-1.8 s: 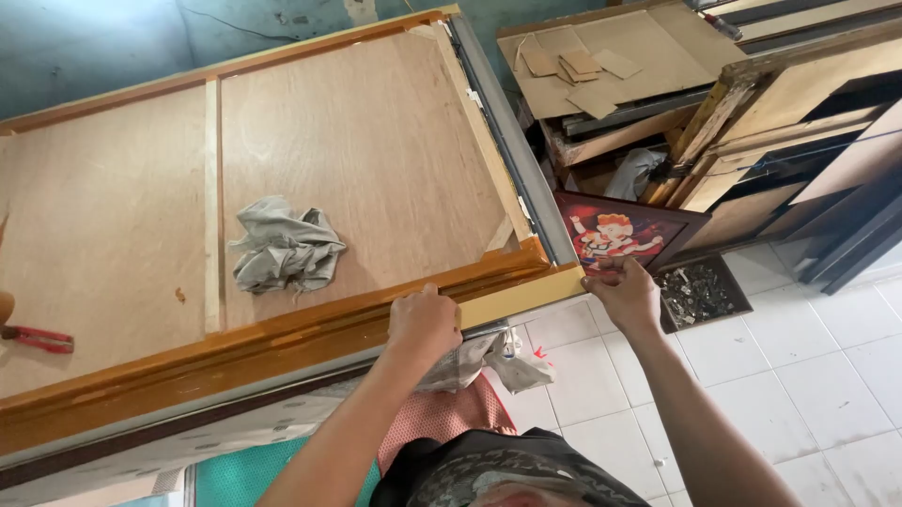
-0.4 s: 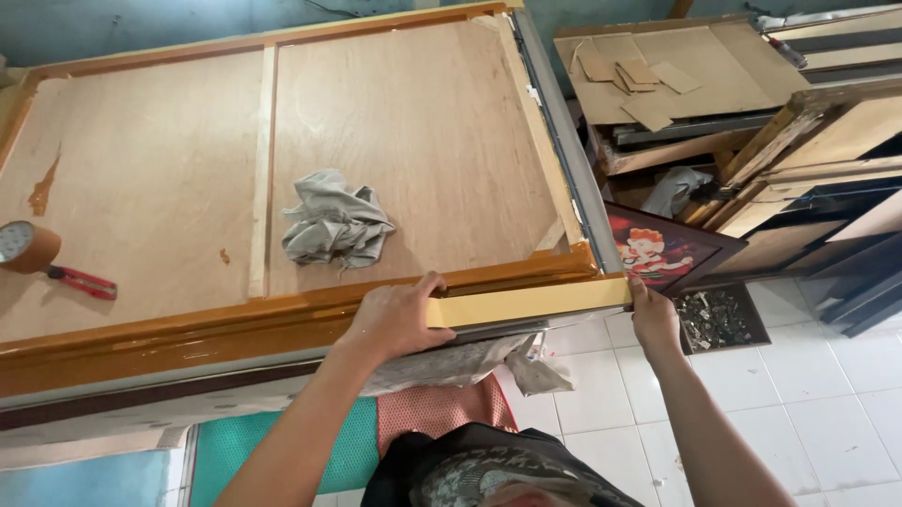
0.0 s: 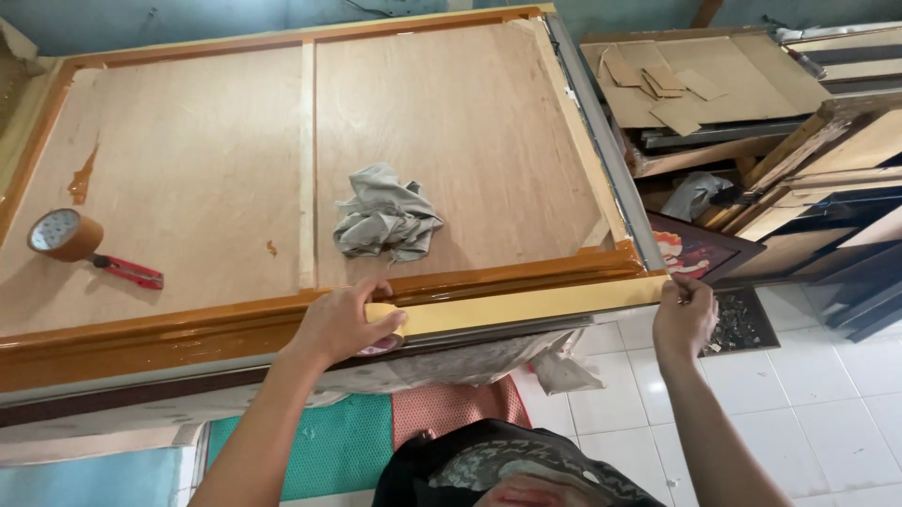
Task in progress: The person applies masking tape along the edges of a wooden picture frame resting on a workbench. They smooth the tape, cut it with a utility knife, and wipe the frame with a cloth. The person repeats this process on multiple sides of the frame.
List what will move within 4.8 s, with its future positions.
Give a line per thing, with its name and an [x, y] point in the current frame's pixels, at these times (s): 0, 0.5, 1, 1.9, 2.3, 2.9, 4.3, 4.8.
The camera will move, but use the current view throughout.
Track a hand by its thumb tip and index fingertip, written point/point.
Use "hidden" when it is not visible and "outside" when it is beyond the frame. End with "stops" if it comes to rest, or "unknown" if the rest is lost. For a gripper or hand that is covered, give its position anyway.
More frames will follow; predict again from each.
yellow masking tape roll: [378, 330] [327, 335] [303, 331] [306, 327] [307, 329] [301, 323] outside outside
left hand: [405, 319]/[389, 296] [354, 332]/[332, 314] [356, 327]/[348, 310] [350, 323]/[355, 311] [346, 333]/[356, 310] [360, 314]/[356, 305] outside outside
right hand: [668, 288]/[677, 283] [459, 334]/[458, 308] [434, 361]/[432, 313] [437, 361]/[438, 310] [588, 319]/[619, 283] [379, 372]/[385, 317] [345, 382]/[362, 325] [96, 403]/[94, 350]

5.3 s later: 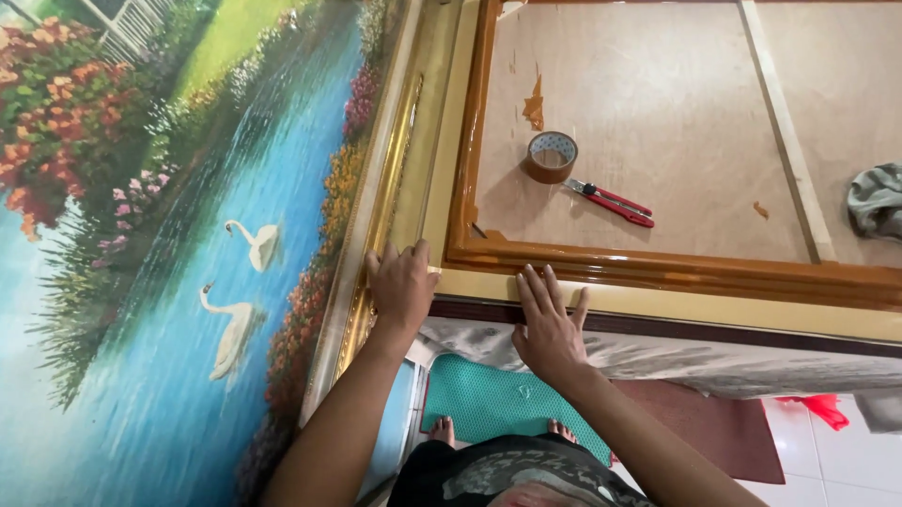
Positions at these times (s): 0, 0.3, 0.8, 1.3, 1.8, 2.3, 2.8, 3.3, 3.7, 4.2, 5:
yellow masking tape roll: hidden hidden hidden hidden hidden [418, 279] [560, 202] [418, 241] [458, 226] [474, 223] [402, 267]
left hand: [436, 278]/[425, 264] [436, 275]/[426, 260] [433, 275]/[425, 258] [433, 276]/[427, 258] [434, 277]/[426, 258] [438, 279]/[424, 262] [589, 162]/[541, 141] [443, 231]/[413, 202] [460, 184]/[423, 168] [461, 164]/[427, 165] [439, 273]/[407, 243]
right hand: [521, 333]/[517, 277] [494, 333]/[486, 278] [471, 328]/[460, 273] [457, 326]/[446, 272] [519, 340]/[501, 287] [691, 354]/[726, 303] [721, 355]/[778, 301] [771, 354]/[822, 299] [749, 338]/[807, 287] [750, 321]/[803, 270] [711, 337]/[735, 287]

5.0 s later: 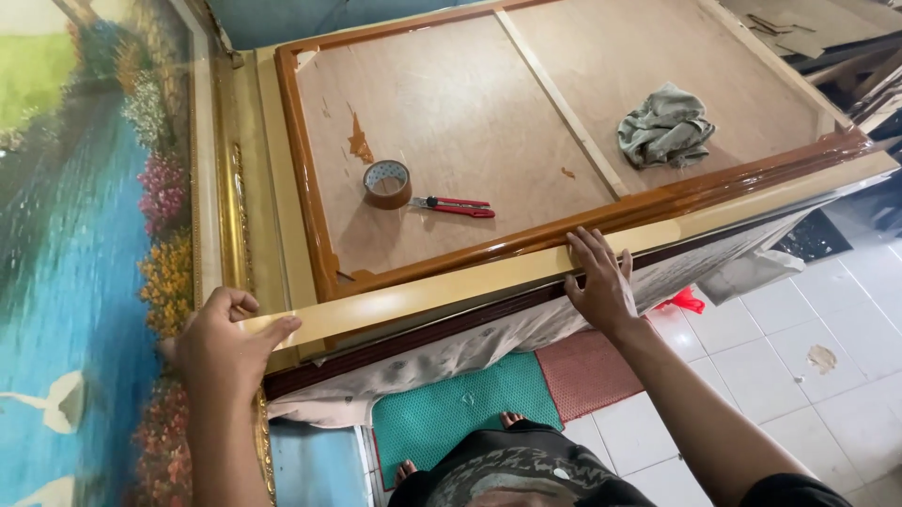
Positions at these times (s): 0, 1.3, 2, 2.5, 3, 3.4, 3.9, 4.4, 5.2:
yellow masking tape roll: [259, 335] [294, 339] [298, 338] [297, 334] [296, 334] [290, 304] [268, 318] [282, 333] [291, 338]
left hand: [303, 326]/[256, 310] [314, 330]/[296, 326] [319, 327]/[298, 321] [318, 327]/[297, 320] [315, 328]/[296, 323] [310, 270]/[268, 269] [303, 310]/[261, 301] [309, 325]/[271, 323] [314, 328]/[283, 334]
right hand: [569, 281]/[567, 234] [500, 347]/[475, 317] [498, 328]/[485, 277] [498, 327]/[486, 275] [502, 323]/[486, 272] [536, 308]/[539, 253] [550, 295]/[547, 247] [620, 287]/[623, 250] [634, 284]/[642, 247]

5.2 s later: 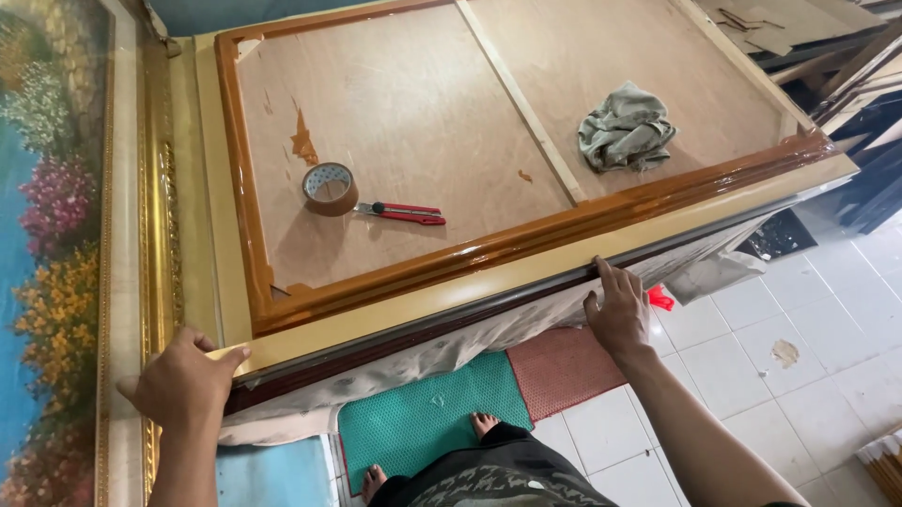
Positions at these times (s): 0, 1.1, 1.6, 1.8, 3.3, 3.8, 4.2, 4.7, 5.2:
left hand: [247, 350]/[210, 358] [243, 357]/[215, 356] [243, 359]/[214, 358] [249, 357]/[212, 357] [247, 353]/[224, 344] [241, 348]/[227, 346] [249, 353]/[233, 339] stops
right hand: [590, 296]/[598, 258] [584, 305]/[590, 264] [579, 306]/[588, 265] [575, 306]/[588, 263] [574, 308]/[589, 263] [569, 308]/[582, 266] [382, 365]/[353, 319] [430, 352]/[425, 297] [302, 402]/[271, 349]

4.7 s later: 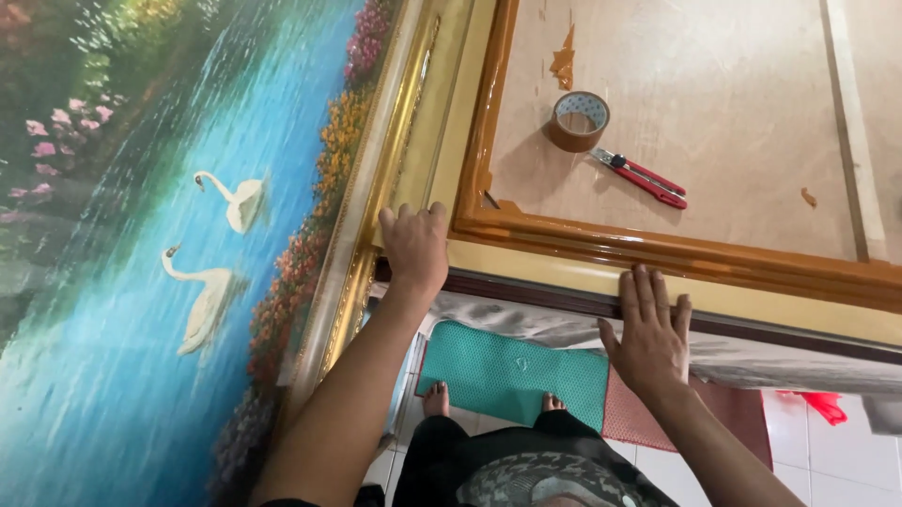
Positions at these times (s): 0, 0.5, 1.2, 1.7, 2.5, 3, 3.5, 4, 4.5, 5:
yellow masking tape roll: hidden hidden [401, 234] [401, 234] [401, 234] [395, 234] [392, 231] [387, 235] [483, 205] [571, 179]
red utility knife: [644, 179] [644, 179] [644, 179] [644, 179] [583, 199] [431, 292] [433, 289] [431, 314] [511, 294] [648, 174]
left hand: [440, 241]/[437, 231] [444, 237]/[439, 228] [461, 299]/[457, 271] [548, 308]/[521, 258] [430, 318]/[408, 288] [400, 281]/[382, 251] [396, 277]/[382, 249] [399, 273]/[385, 244] [417, 259]/[419, 260] [593, 210]/[590, 190]
right hand: [599, 328]/[626, 275] [460, 308]/[460, 249] [466, 303]/[454, 247] [566, 316]/[547, 274] [582, 170]/[585, 202] [433, 254]/[431, 280] [441, 255]/[431, 282] [425, 288]/[418, 316] [509, 248]/[491, 277] [652, 189]/[663, 178]

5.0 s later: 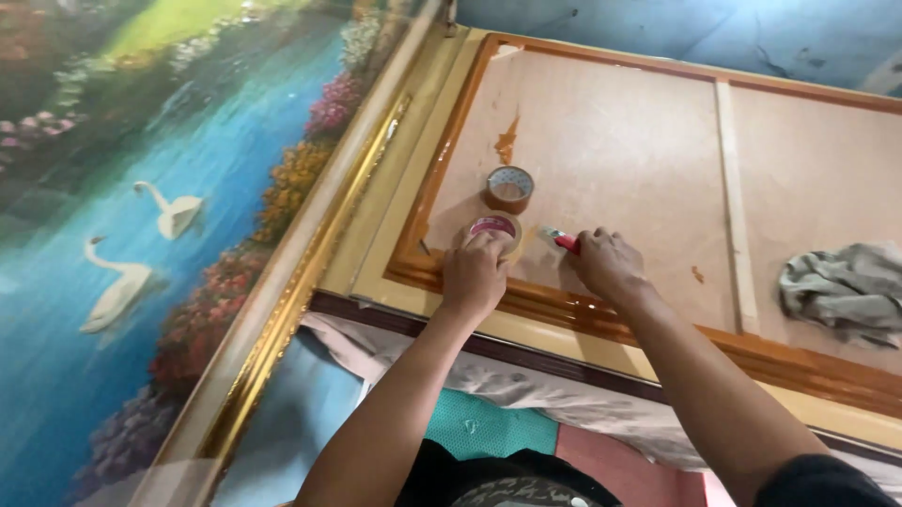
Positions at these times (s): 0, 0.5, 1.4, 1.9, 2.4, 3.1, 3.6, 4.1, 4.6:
yellow masking tape roll: [493, 237] [538, 232] [538, 232] [538, 232] [538, 232] [538, 232] [538, 232] [538, 232] hidden
red utility knife: [568, 242] [599, 255] stops
crumpled grey cloth: [843, 293] [853, 294] [604, 376] [484, 322] [593, 373] outside outside outside outside
left hand: [506, 265]/[507, 248] [637, 278]/[637, 261] [405, 342]/[410, 336] [403, 329]/[402, 294] [508, 380]/[516, 329] [667, 419]/[690, 368] [757, 448]/[793, 403] outside outside
right hand: [571, 256]/[583, 248] [852, 319]/[865, 269] [519, 349]/[524, 333] [423, 354]/[416, 302] [517, 365]/[517, 322] [797, 437]/[812, 386] [828, 437]/[833, 406] outside outside

